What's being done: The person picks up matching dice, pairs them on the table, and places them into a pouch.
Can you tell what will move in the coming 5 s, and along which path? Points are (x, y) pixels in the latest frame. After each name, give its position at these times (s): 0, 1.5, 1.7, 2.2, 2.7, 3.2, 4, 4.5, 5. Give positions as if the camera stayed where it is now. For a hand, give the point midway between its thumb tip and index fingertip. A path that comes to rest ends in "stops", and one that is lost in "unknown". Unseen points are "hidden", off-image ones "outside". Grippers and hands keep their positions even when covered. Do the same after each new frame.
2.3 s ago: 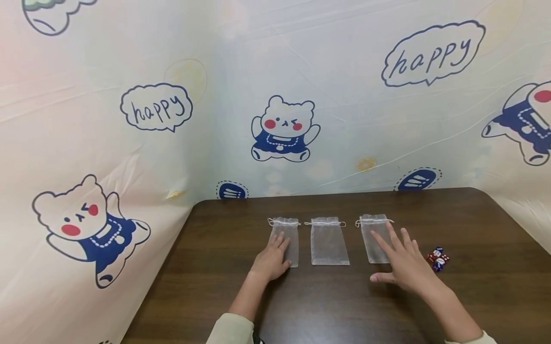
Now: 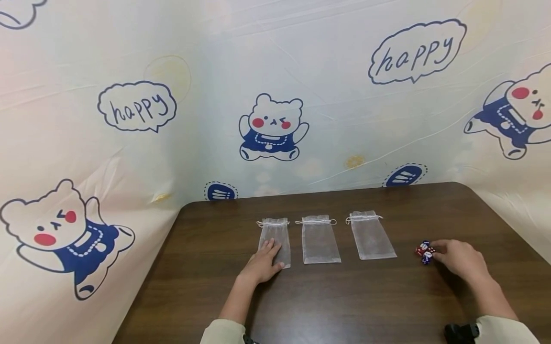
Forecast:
red die with white pips: (431, 251) (394, 240) (380, 241) (349, 245) (334, 262) (331, 274) stops
right hand: (425, 252) (388, 244) (375, 243) (343, 247) (327, 265) (325, 276) (340, 264) (375, 249) (406, 248)

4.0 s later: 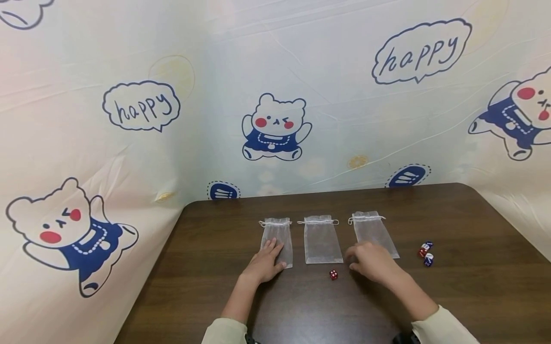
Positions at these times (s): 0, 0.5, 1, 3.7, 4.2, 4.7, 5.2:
red die with white pips: (423, 252) hidden hidden (387, 246) (367, 252) (349, 262) (344, 271)
right hand: (343, 264) (378, 250) (409, 249) (379, 250) (359, 255) (342, 264) (336, 273)

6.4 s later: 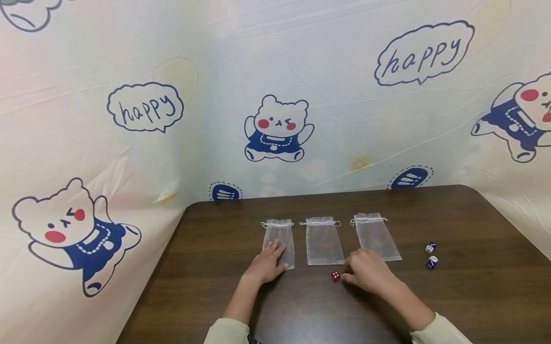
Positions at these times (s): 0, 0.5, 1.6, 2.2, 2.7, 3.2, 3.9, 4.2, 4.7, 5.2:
sheer white drawstring pouch: (280, 243) (281, 245) (283, 235) (308, 243) (327, 255) (331, 255) (336, 244) (333, 256) (333, 261) (325, 256)
right hand: (338, 276) (339, 274) (334, 266) (328, 253) (335, 251) (334, 247) (347, 235) (337, 247) (330, 254) (334, 249)

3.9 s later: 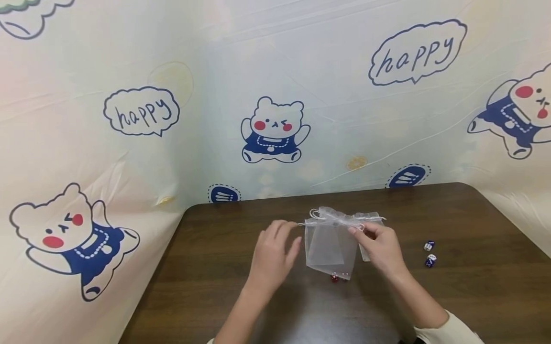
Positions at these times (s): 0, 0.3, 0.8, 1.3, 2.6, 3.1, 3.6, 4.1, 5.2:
sheer white drawstring pouch: (332, 244) (330, 256) (329, 261) (322, 256) (309, 244) (311, 246) (311, 246) (311, 246) (313, 250)
red die with white pips: (345, 276) (345, 276) (345, 276) (345, 276) (344, 275) (344, 275) (341, 273) (341, 271) (353, 222)
left hand: (293, 233) (296, 237) (303, 252) (301, 251) (293, 244) (294, 245) stops
right hand: (344, 234) (334, 247) (327, 254) (331, 249) (337, 277) (338, 278) (340, 276) (335, 274) (349, 227)

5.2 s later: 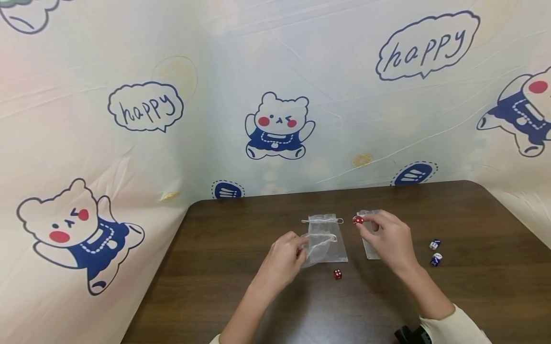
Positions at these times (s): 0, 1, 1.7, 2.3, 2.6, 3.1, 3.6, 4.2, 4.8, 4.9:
red die with white pips: (337, 274) (337, 274) (337, 274) (337, 274) (337, 274) (337, 274) (337, 274) (337, 258) (346, 239) (347, 236)
red die with white pips: (358, 220) (327, 235) (316, 251) (307, 264) stops
right hand: (353, 225) (322, 238) (323, 235) (329, 241) (328, 247) (327, 260) (330, 275) (331, 264) (340, 243) (341, 240)

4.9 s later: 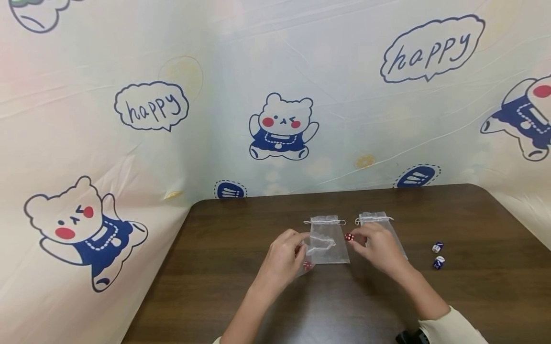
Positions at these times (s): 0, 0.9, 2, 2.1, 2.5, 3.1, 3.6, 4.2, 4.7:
sheer white drawstring pouch: (316, 253) (320, 256) (323, 258) (323, 258) (322, 258) (324, 258) (322, 260) (328, 262) (334, 260)
red die with white pips: (350, 237) (366, 215) (333, 233) (328, 237) (327, 252) (322, 268) (329, 270) (338, 272) (349, 268)
red die with white pips: (307, 266) (312, 269) (315, 269) (315, 269) (314, 268) (317, 269) (324, 271) (333, 273) (344, 270)
left hand: (300, 242) (304, 245) (308, 246) (308, 246) (307, 245) (307, 244) (306, 245) (317, 256) (309, 249)
right hand: (344, 242) (362, 217) (328, 235) (323, 238) (319, 240) (338, 233) (332, 254) (341, 241) (348, 238)

